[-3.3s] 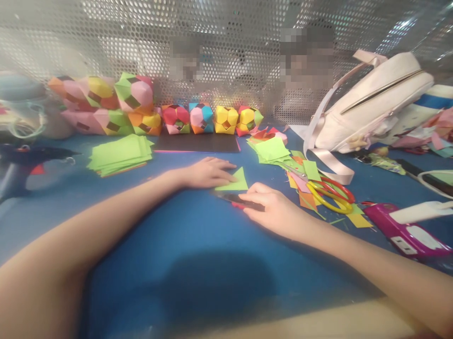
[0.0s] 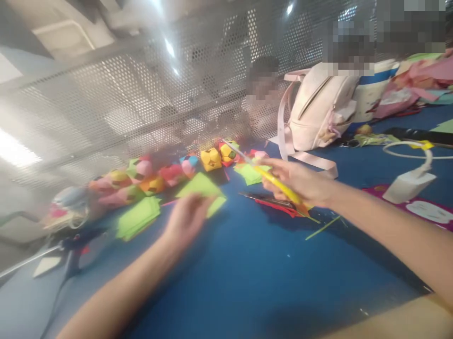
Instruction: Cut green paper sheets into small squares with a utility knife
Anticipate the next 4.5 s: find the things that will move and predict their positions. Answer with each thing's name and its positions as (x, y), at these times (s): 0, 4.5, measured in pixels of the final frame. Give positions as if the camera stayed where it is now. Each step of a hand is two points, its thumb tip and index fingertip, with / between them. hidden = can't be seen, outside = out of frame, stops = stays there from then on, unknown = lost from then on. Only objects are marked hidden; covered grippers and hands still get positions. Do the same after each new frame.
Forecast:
yellow-handled scissors: (273, 181) (312, 198)
green paper sheets: (202, 193) (223, 208)
left hand: (203, 193)/(197, 195) (227, 213)/(226, 207)
right hand: (260, 181)/(251, 167) (299, 187)/(305, 186)

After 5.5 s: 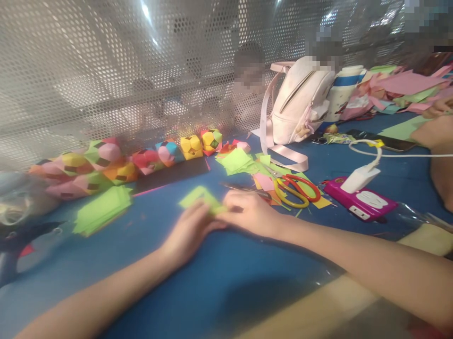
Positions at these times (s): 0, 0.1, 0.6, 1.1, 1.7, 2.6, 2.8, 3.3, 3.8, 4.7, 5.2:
green paper sheets: (203, 202) (220, 213) (225, 221) (246, 257) (244, 257) (242, 258) (242, 257) (243, 256) (243, 255) (173, 178) (188, 182)
stack of green paper squares: (237, 162) (237, 162) (237, 162) (237, 162) (237, 162) (231, 164) (231, 163) (232, 161) (233, 158) (200, 176) hidden
left hand: (213, 204)/(216, 205) (216, 207)/(217, 203) (225, 220)/(224, 215) (237, 259)/(237, 260) (233, 256)/(228, 262) (233, 255)/(228, 263) (232, 255)/(229, 262) (233, 254)/(230, 259) (233, 253)/(231, 259) (173, 181)/(173, 178) unknown
right hand: (217, 211)/(235, 216) (219, 204)/(237, 210) (223, 198)/(228, 202) (192, 203)/(189, 190) (240, 168)/(241, 173) (236, 168)/(237, 157) (233, 165)/(233, 157) unknown

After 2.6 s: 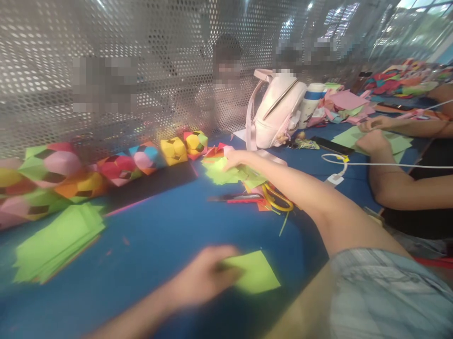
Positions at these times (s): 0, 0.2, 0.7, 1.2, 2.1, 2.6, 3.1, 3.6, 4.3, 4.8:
green paper sheets: (252, 272) (252, 271) (251, 269) (251, 268) (162, 192) (180, 197) (173, 193) (181, 201) (181, 202) (177, 203)
stack of green paper squares: (219, 169) (219, 169) (220, 167) (222, 164) (191, 186) hidden hidden hidden hidden hidden
left hand: (244, 272)/(238, 279) (243, 271)/(238, 278) (242, 270)/(238, 274) (242, 269)/(239, 274) (162, 197)/(160, 193) unknown

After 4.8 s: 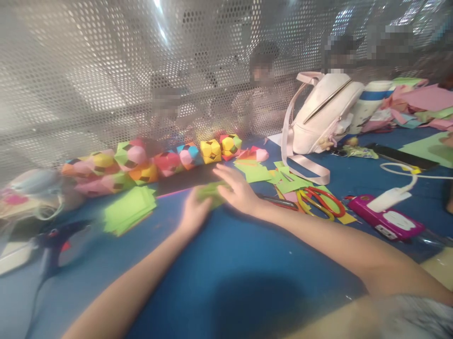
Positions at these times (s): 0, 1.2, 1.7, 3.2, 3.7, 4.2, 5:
loose green paper squares: (256, 172) (253, 170) (242, 166) hidden hidden hidden hidden
right hand: (219, 189)/(210, 175) (261, 180)/(256, 177) (244, 159)/(253, 165) (247, 168)/(245, 166) (248, 151)/(248, 142) (245, 154)/(243, 153) (249, 144)/(248, 143)

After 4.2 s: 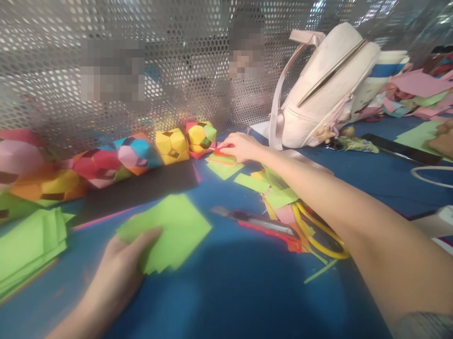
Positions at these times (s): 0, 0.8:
right hand: (221, 151)/(220, 149) (225, 137)/(224, 137)

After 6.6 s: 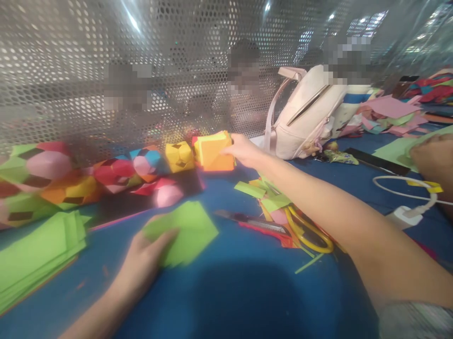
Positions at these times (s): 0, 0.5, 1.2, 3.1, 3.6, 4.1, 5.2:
green paper sheets: hidden (183, 238) (197, 244) hidden (200, 241) (186, 236) (194, 255)
stack of orange and green paper squares: (215, 152) (194, 195) hidden hidden hidden hidden hidden
right hand: (223, 156)/(215, 144) (206, 196)/(196, 178) (199, 184)/(190, 186) (197, 199)/(195, 184) (190, 184)/(189, 179) (205, 241)/(196, 231) (216, 259)/(208, 250)

